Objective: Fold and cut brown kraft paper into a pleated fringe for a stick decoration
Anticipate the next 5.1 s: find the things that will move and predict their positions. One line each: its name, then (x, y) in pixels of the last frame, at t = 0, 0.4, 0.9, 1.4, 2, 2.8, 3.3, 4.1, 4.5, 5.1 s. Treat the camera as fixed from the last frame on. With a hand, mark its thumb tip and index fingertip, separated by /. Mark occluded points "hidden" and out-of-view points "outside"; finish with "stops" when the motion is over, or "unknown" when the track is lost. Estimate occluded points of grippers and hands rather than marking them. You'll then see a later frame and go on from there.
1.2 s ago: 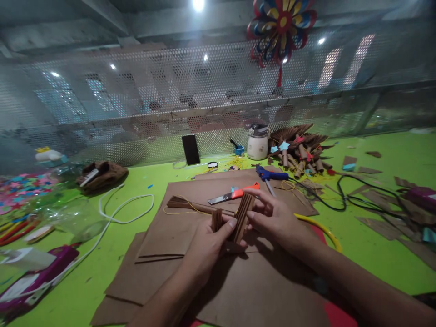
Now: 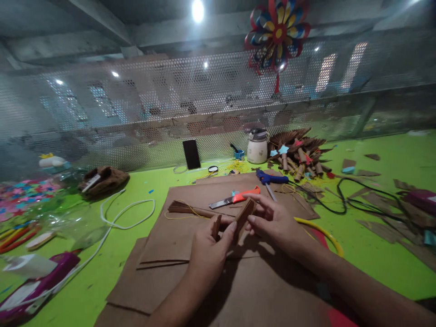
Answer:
pleated brown kraft paper piece: (243, 218) (247, 219) (247, 219) (241, 215) (242, 215) (243, 216) (243, 216) (242, 217) (238, 220) (239, 226)
right hand: (245, 219)/(241, 198) (249, 219)/(243, 205) (252, 215)/(246, 204) (254, 212)/(249, 213) (251, 211)/(248, 215) (251, 211)/(247, 216) (251, 212)/(247, 217) (248, 213)/(247, 217) (247, 219)/(244, 219) (248, 217)/(243, 197)

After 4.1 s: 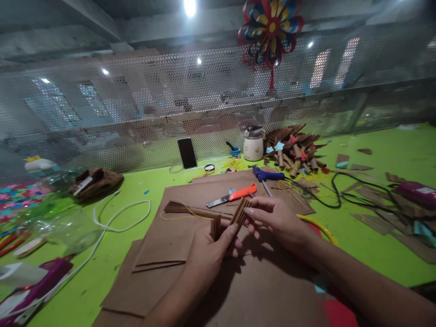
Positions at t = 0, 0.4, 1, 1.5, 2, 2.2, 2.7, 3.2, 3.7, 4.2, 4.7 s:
pleated brown kraft paper piece: (238, 216) (234, 219) (235, 225) (239, 235) (243, 222) (242, 222) (244, 220) (238, 228) (241, 230) (242, 217) (231, 222)
narrow folded brown paper bundle: (215, 227) (212, 223) (216, 224) (220, 226) (218, 226) (219, 228) (222, 229) (223, 229) (226, 230) (216, 221) (209, 217)
left hand: (242, 225)/(242, 234) (236, 220)/(238, 234) (238, 223)/(241, 234) (242, 227)/(247, 235) (247, 235)/(242, 234) (246, 237)/(240, 240) (243, 234)/(244, 239) (243, 232)/(241, 239) (252, 233)/(245, 238) (239, 227)/(232, 229) (226, 216)/(232, 226)
right hand: (244, 211)/(243, 215) (243, 218)/(241, 217) (244, 215)/(239, 195) (247, 220)/(247, 219) (251, 220)/(246, 216) (250, 222)/(245, 216) (244, 224)/(246, 220) (242, 220)/(242, 213) (247, 219)/(244, 213) (251, 207)/(251, 208) (252, 213)/(246, 210)

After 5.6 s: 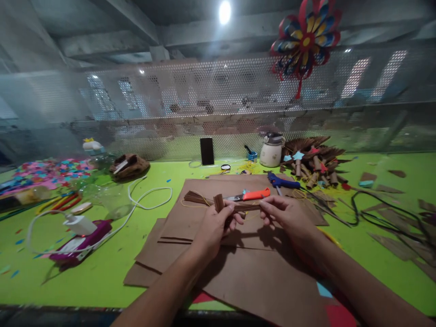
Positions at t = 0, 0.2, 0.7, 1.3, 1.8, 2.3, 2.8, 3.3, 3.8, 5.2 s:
pleated brown kraft paper piece: (245, 206) (246, 206) (251, 210) (255, 216) (250, 224) (250, 222) (252, 217) (251, 217) (252, 215) (247, 215)
narrow folded brown paper bundle: (219, 203) (219, 203) (228, 209) (236, 215) (237, 216) (233, 213) (236, 214) (233, 213) (231, 211) (219, 202)
left hand: (236, 204)/(237, 209) (236, 204)/(237, 209) (247, 211)/(250, 214) (259, 222)/(251, 231) (260, 222)/(256, 232) (257, 221)/(257, 225) (259, 226)/(250, 229) (257, 222)/(244, 222) (253, 219)/(240, 219) (240, 207)/(229, 212)
right hand: (261, 204)/(259, 208) (261, 204)/(259, 208) (259, 207)/(257, 209) (253, 220)/(253, 220) (253, 219)/(254, 222) (253, 217)/(256, 222) (255, 221)/(253, 219) (252, 221)/(249, 218) (256, 219)/(251, 215) (253, 220)/(253, 218)

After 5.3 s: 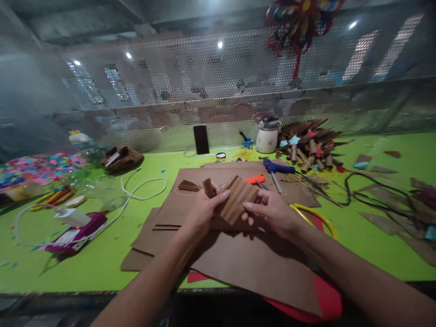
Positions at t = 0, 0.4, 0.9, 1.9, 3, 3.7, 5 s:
pleated brown kraft paper piece: (238, 200) (243, 200) (237, 210) (234, 204) (238, 192) (225, 185) (217, 180)
narrow folded brown paper bundle: (208, 188) (214, 192) (209, 190) (205, 187) (209, 192) (200, 189) (192, 188)
large scissors with red and yellow handles: (303, 214) (303, 214) (303, 214) (303, 214) (303, 214) (289, 219) (250, 220)
left hand: (230, 193)/(219, 198) (237, 194)/(224, 199) (235, 196)/(227, 196) (226, 188)/(223, 193) (231, 192)/(231, 198) (217, 186)/(218, 186) (209, 183)/(209, 183)
right hand: (244, 206)/(244, 205) (237, 211)/(235, 207) (233, 221)/(235, 222) (235, 209)/(241, 218) (240, 197)/(249, 209) (265, 193)/(273, 201) (243, 220)/(245, 204)

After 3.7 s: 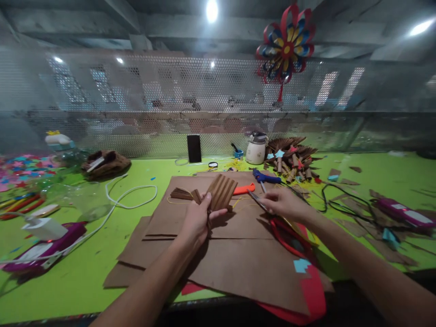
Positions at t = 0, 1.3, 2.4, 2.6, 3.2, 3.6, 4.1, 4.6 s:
large scissors with red and yellow handles: (281, 223) (246, 225) (249, 225) (249, 223) (247, 222) (246, 224) stops
right hand: (258, 201)/(265, 209) (239, 227)/(240, 212) (242, 227)/(244, 218) (241, 226)/(243, 219) (239, 222)/(239, 215) (239, 223)/(241, 217) (238, 223)/(237, 218) (237, 223)/(238, 222)

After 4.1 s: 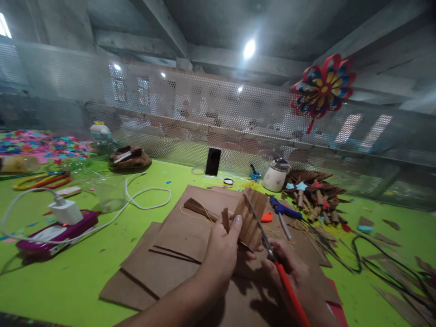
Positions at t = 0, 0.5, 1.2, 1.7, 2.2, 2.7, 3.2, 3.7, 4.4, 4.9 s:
pleated brown kraft paper piece: (250, 218) (250, 220) (251, 221) (253, 230) (258, 232) (258, 233) (257, 232) (253, 235) (262, 239) (265, 239)
narrow folded brown paper bundle: (225, 219) (226, 220) (228, 220) (228, 221) (233, 225) (233, 226) (232, 224) (232, 220) (236, 217) (245, 212)
large scissors with red and yellow handles: (277, 263) (278, 264) (279, 265) (279, 265) (282, 265) (283, 266) (290, 256) (309, 267) (327, 266) (327, 266)
left hand: (248, 215)/(242, 221) (250, 217)/(245, 224) (252, 219)/(250, 229) (251, 220)/(254, 237) (255, 224)/(256, 236) (255, 225)/(257, 239) (254, 225)/(254, 235) (254, 227)/(246, 237) (260, 223)/(254, 231) (270, 226)/(257, 232)
right hand: (263, 258)/(260, 250) (265, 258)/(261, 256) (265, 259)/(259, 253) (264, 261)/(259, 252) (267, 258)/(260, 251) (267, 260)/(261, 251) (276, 250)/(274, 244) (312, 272)/(300, 253) (265, 233)/(253, 234) (270, 236)/(255, 234)

